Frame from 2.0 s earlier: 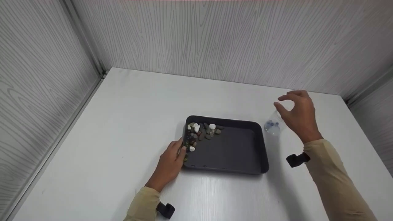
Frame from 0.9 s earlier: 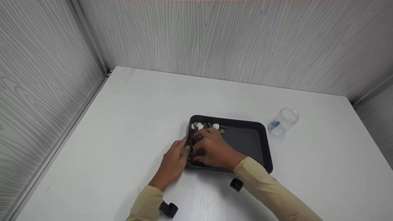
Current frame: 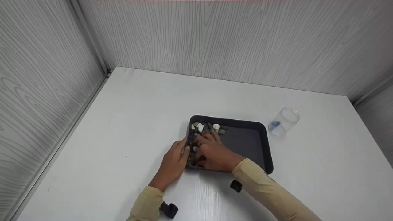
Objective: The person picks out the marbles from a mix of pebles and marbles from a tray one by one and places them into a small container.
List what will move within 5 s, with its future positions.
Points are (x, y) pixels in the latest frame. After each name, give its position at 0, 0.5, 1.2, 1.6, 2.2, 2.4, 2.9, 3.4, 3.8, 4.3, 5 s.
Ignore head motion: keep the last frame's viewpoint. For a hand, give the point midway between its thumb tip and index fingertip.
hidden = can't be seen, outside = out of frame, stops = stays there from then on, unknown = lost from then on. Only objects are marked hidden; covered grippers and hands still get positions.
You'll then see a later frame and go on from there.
yellow-green glass marble: hidden hidden hidden hidden hidden (196, 155) (232, 129) (270, 112) (291, 110) (296, 112) (282, 133)
right hand: (195, 159) (197, 159) (189, 153) (188, 154) (190, 155) (196, 151) (230, 128) (268, 111) (288, 109) (295, 110) (282, 106)

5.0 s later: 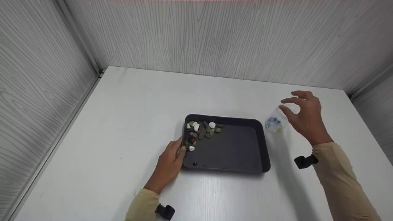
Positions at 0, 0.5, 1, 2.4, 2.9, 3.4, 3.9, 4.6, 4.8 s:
pale green glass marble: hidden hidden hidden hidden (188, 152) (207, 135) (246, 115) (288, 108) (294, 110)
right hand: (278, 103) (227, 115) (194, 138) (184, 151) (187, 149) (206, 133) (244, 114) (286, 107) (292, 107)

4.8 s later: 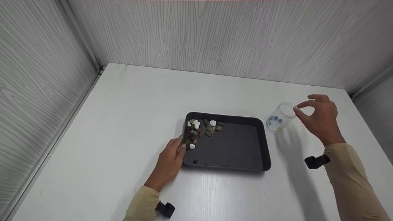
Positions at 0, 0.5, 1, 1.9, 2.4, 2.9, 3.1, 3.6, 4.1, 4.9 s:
pale green glass marble: (295, 109) (296, 110) (288, 117) (274, 129) stops
blue glass marble: hidden hidden hidden hidden hidden hidden hidden (196, 142) (217, 128) (269, 110)
right hand: (294, 106) (294, 107) (266, 108) (193, 134) (187, 142) (185, 143) (186, 143) (196, 138) (218, 125) (266, 109)

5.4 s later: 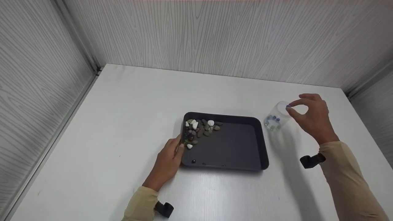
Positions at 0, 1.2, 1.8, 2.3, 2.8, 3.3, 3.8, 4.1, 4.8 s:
blue glass marble: (288, 107) hidden (278, 124) stops
small clear glass marble: (204, 164) (204, 164) hidden hidden hidden hidden (208, 164) (208, 163) (210, 154)
right hand: (286, 105) (261, 108) (200, 138) (185, 155) (187, 154) (199, 157) (207, 162) (208, 162) (208, 151)

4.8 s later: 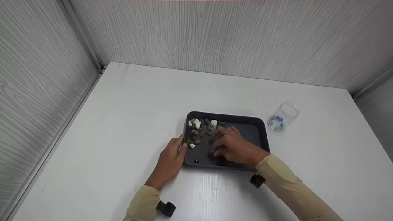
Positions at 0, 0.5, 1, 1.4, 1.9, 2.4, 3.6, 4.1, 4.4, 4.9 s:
small clear glass marble: (212, 154) (225, 140) (263, 113) (290, 106) (297, 105) hidden hidden hidden hidden hidden
right hand: (211, 151) (224, 138) (262, 112) (288, 105) (295, 103) (276, 108) (221, 160) (225, 162) (226, 162) (226, 156)

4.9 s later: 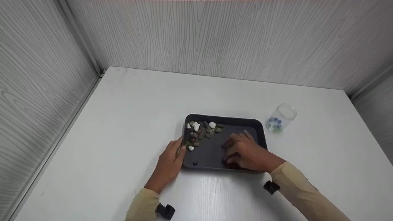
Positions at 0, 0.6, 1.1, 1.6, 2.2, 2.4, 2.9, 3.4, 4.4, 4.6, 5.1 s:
small translucent glass marble: (225, 161) (249, 130) (277, 112) (286, 109) hidden hidden hidden hidden hidden hidden hidden
dark glass marble: hidden hidden hidden hidden hidden hidden hidden hidden hidden (186, 145) (207, 128)
right hand: (225, 158) (247, 129) (275, 111) (285, 108) (279, 106) (264, 108) (210, 126) (186, 140) (185, 142) (185, 140) (207, 126)

